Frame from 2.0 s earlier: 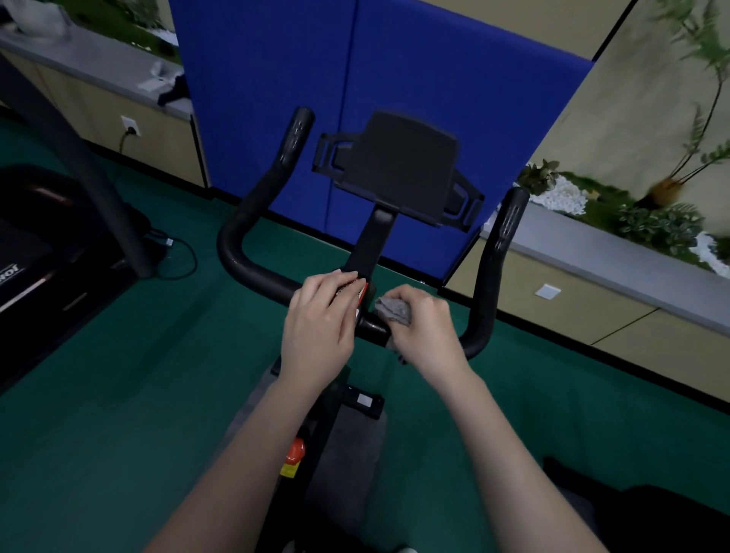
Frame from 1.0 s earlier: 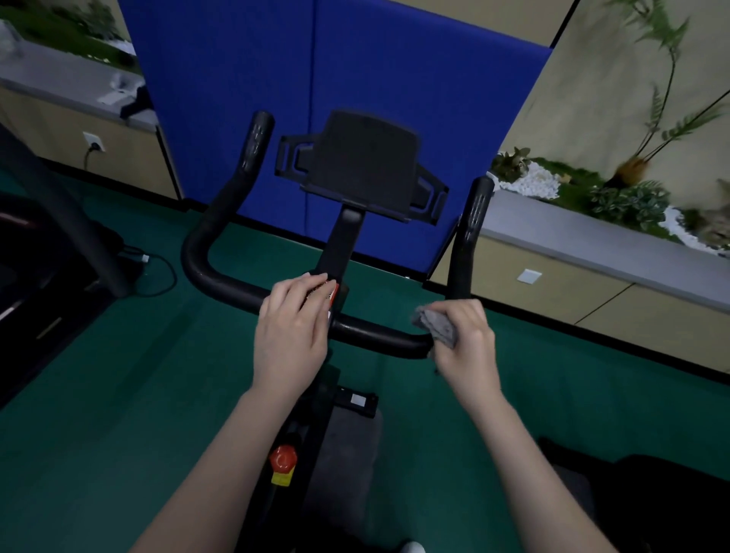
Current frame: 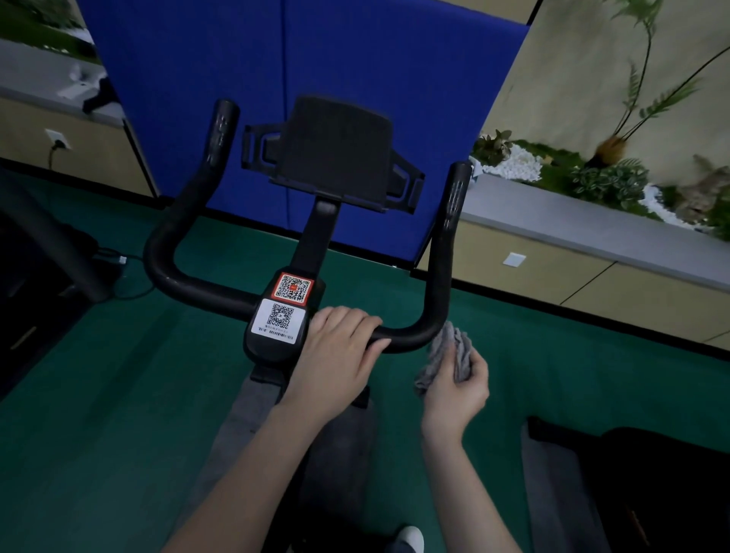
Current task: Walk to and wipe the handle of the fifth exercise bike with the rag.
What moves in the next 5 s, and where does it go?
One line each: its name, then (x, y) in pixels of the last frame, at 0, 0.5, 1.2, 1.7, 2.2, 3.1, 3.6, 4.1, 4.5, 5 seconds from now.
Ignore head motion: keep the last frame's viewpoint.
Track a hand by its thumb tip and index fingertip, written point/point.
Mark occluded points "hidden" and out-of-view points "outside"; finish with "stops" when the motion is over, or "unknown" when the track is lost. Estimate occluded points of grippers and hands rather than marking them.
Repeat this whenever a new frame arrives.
gray rag: (445, 356) (405, 372) (418, 371) (457, 324) (438, 299) (415, 303) (427, 251) (434, 260) (432, 277) (436, 278)
left hand: (384, 336)/(374, 326) (382, 335)/(373, 326) (383, 336)/(372, 326) (384, 335)/(373, 326) (409, 335)/(387, 326) (418, 335)/(397, 328) stops
right hand: (454, 344)/(461, 341) (404, 358)/(409, 346) (426, 353)/(433, 349) (457, 317)/(472, 308) (441, 317)/(431, 292) (421, 301)/(407, 312) (432, 256)/(414, 237) (434, 262)/(423, 251) (435, 281)/(425, 267) (444, 280)/(434, 267)

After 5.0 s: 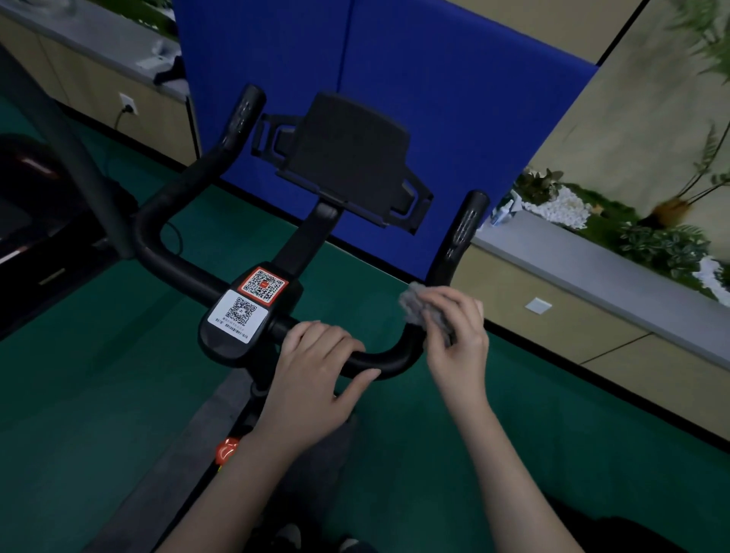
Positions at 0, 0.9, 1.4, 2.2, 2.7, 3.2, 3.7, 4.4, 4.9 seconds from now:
gray rag: (421, 308) (450, 306) (447, 300) (450, 317) (440, 293) (399, 306) (404, 299) (415, 280) (432, 268)
left hand: (377, 366)/(361, 357) (416, 353)/(392, 331) (419, 352)/(399, 338) (439, 350)/(408, 327) (431, 349)/(406, 328) (429, 351)/(396, 343) (430, 353)/(397, 346) (429, 348)/(401, 340) (453, 309)/(422, 285)
right hand: (429, 312)/(421, 296) (453, 310)/(465, 299) (448, 305)/(458, 295) (452, 313)/(458, 300) (443, 292)/(439, 275) (391, 314)/(383, 320) (392, 309)/(386, 312) (411, 279)/(398, 275) (437, 266)/(427, 254)

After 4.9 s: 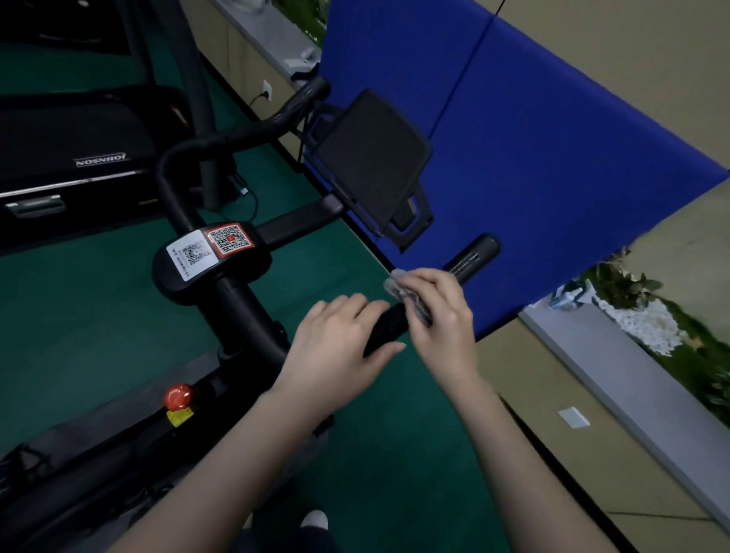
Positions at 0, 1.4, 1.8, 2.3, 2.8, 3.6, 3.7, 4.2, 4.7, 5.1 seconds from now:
gray rag: (406, 294) (401, 328) (414, 329) (429, 326) (433, 318) (446, 303) (459, 291) (475, 278) (466, 241) (418, 284)
right hand: (412, 295)/(406, 278) (412, 323)/(417, 305) (417, 324)/(428, 312) (444, 324)/(453, 316) (435, 307)/(458, 295) (446, 294)/(475, 286) (460, 284)/(489, 275) (469, 273)/(504, 262) (464, 250)/(453, 228) (408, 294)/(402, 280)

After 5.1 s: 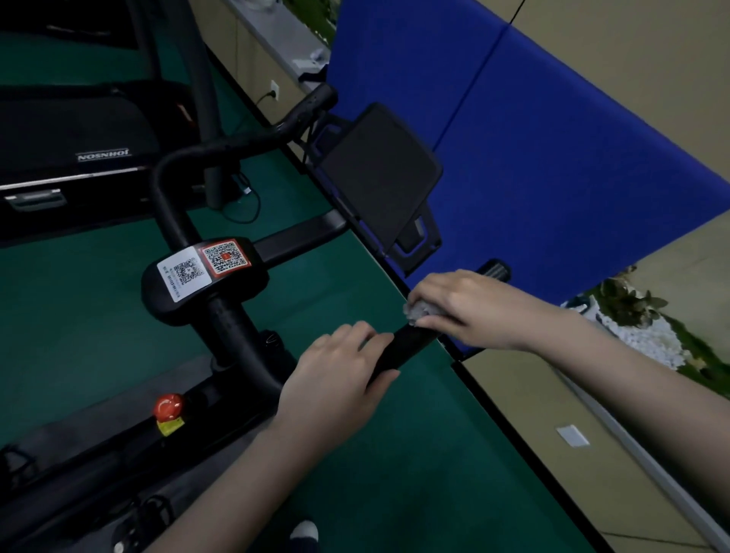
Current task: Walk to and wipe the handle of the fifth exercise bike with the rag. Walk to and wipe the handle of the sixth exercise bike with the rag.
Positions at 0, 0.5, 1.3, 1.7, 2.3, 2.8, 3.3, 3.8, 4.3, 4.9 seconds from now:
gray rag: (423, 310) (426, 310) (479, 264) (510, 273) (451, 323) (414, 378) (480, 421) outside outside (680, 505)
left hand: (398, 369)/(391, 336) (397, 368)/(390, 336) (442, 340)/(429, 297) (433, 339)/(430, 304) (435, 341)/(430, 306) (421, 348)/(427, 315) (426, 362)/(430, 328) outside/(554, 508) outside (591, 445)/(569, 407)
right hand: (413, 321)/(406, 305) (415, 312)/(412, 306) (463, 246)/(458, 257) (524, 260)/(516, 252) (467, 307)/(459, 297) (425, 346)/(419, 331) (493, 405)/(500, 402) outside outside (681, 490)/(688, 484)

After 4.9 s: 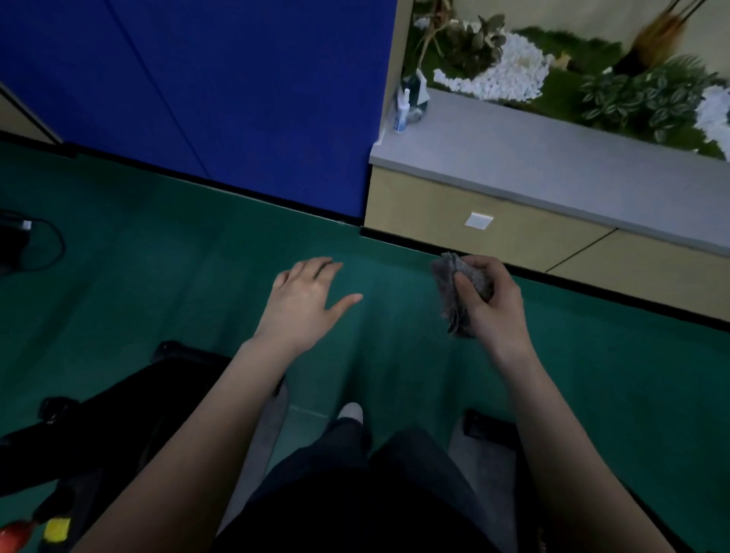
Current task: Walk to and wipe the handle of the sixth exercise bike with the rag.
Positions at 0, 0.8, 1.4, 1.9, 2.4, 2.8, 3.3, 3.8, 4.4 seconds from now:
gray rag: (460, 292) (384, 84) (221, 30) (89, 10) outside outside outside outside outside
left hand: (357, 295)/(337, 261) (300, 149)/(269, 145) (164, 104)/(132, 111) (62, 103)/(31, 120) outside outside outside outside outside
right hand: (457, 274)/(459, 265) (376, 72)/(373, 65) (207, 18)/(202, 13) (71, 1)/outside outside outside outside outside outside

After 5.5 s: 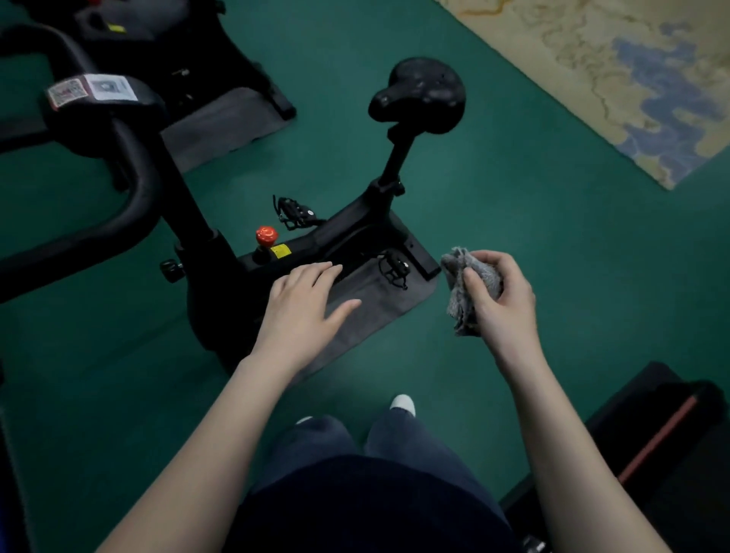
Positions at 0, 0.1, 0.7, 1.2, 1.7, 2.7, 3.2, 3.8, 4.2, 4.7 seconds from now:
gray rag: (468, 288) (480, 274) (386, 221) (301, 171) (212, 116) outside outside outside outside outside
left hand: (355, 297)/(337, 262) (361, 289)/(338, 257) (291, 290)/(255, 273) (242, 271)/(204, 263) (216, 265)/(174, 286) outside outside outside outside outside
right hand: (466, 271)/(467, 262) (477, 255)/(478, 246) (378, 208)/(373, 199) (288, 160)/(283, 154) (196, 112)/(185, 106) outside outside outside outside outside

